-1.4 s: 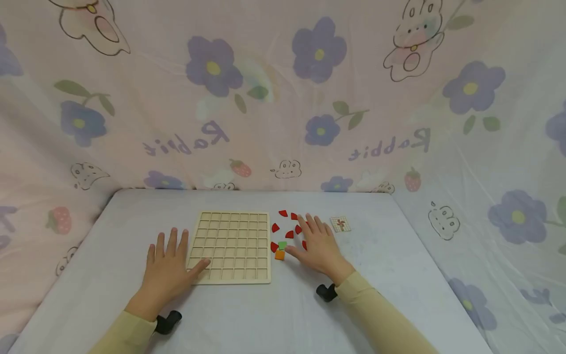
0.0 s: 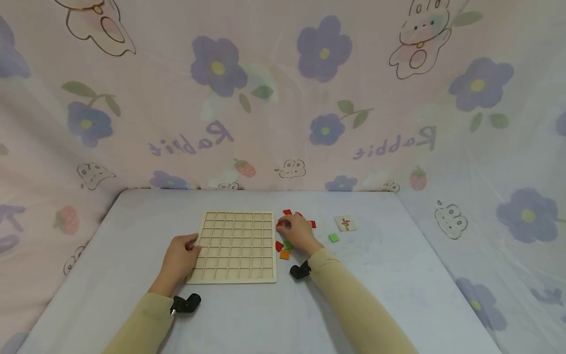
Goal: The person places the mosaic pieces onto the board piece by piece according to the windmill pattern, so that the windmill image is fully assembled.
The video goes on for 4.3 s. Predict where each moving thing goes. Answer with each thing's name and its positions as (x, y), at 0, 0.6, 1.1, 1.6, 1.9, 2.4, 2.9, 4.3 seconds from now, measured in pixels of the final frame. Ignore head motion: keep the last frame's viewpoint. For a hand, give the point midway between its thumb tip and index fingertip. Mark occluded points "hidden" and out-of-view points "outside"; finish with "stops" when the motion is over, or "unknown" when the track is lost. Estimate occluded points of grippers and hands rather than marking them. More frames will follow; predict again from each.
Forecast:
red quarter-circle mosaic piece: (279, 226) (281, 227) (279, 228) (264, 227) (247, 226) (239, 225) stops
left hand: (198, 243) (197, 256) stops
right hand: (279, 227) (282, 228) (284, 227) (268, 226) (251, 225) (243, 223) (240, 223) (260, 221)

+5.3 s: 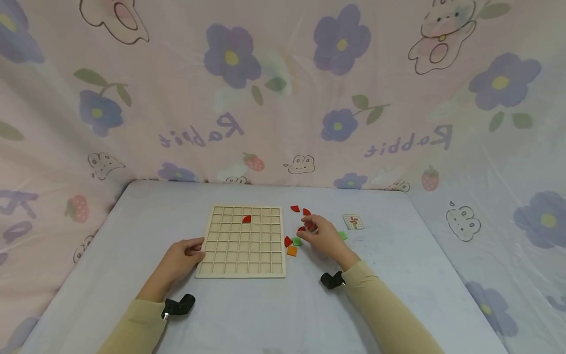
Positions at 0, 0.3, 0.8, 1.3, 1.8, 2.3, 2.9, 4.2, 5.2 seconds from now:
red quarter-circle mosaic piece: (318, 242) (318, 242) (318, 242) (318, 239) (318, 239) (316, 234) (286, 218) (246, 226) (245, 227)
right hand: (302, 228) (308, 230) (322, 234) (320, 243) (320, 244) (319, 238) (289, 220) (250, 226) (248, 227)

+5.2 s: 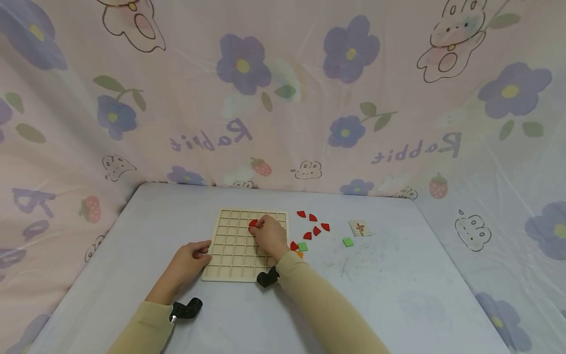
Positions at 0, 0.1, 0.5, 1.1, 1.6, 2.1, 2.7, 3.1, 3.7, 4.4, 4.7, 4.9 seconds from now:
right hand: (255, 231) (255, 231) (253, 225) (254, 226) (269, 224) (294, 226) (316, 229) (320, 232) (326, 231) (328, 226) stops

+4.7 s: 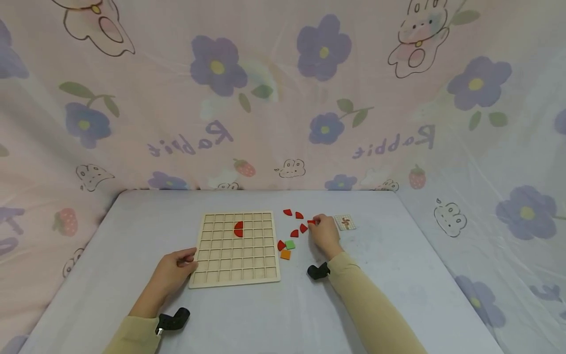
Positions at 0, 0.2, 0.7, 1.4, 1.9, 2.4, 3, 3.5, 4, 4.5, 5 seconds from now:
red quarter-circle mosaic piece: (311, 221) (311, 222) (311, 222) (291, 220) (254, 230) (228, 239) stops
right hand: (314, 223) (315, 224) (314, 224) (293, 223) (258, 231) (232, 240) (229, 242) (228, 243) (230, 241) (257, 229) (285, 226)

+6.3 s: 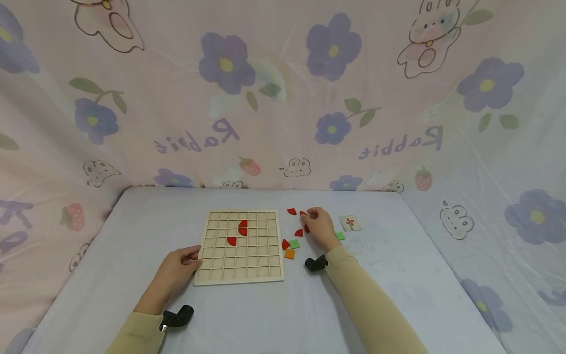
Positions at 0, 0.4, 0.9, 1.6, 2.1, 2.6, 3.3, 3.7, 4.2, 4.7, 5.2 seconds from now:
red quarter-circle mosaic piece: (303, 213) (303, 213) (305, 214) (306, 215) (300, 217) (250, 237) (241, 240) stops
right hand: (307, 215) (306, 215) (306, 216) (307, 217) (301, 217) (251, 236) (241, 241) stops

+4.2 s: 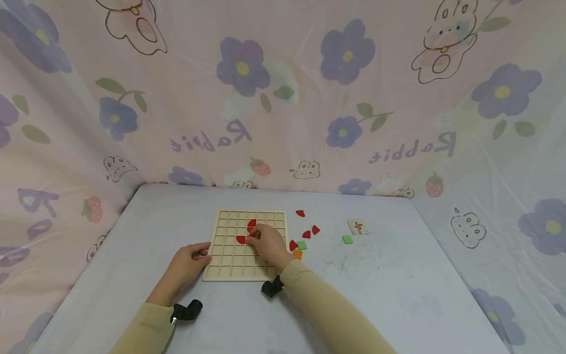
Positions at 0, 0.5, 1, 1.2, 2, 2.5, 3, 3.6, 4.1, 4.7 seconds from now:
red quarter-circle mosaic piece: (316, 229) (316, 229) (316, 229) (316, 229) (316, 229) (316, 229) (316, 227) (314, 228) (306, 222) (266, 227)
right hand: (249, 242) (248, 241) (248, 241) (248, 241) (286, 221) (317, 221) (318, 229) (317, 233) (307, 223) (266, 226)

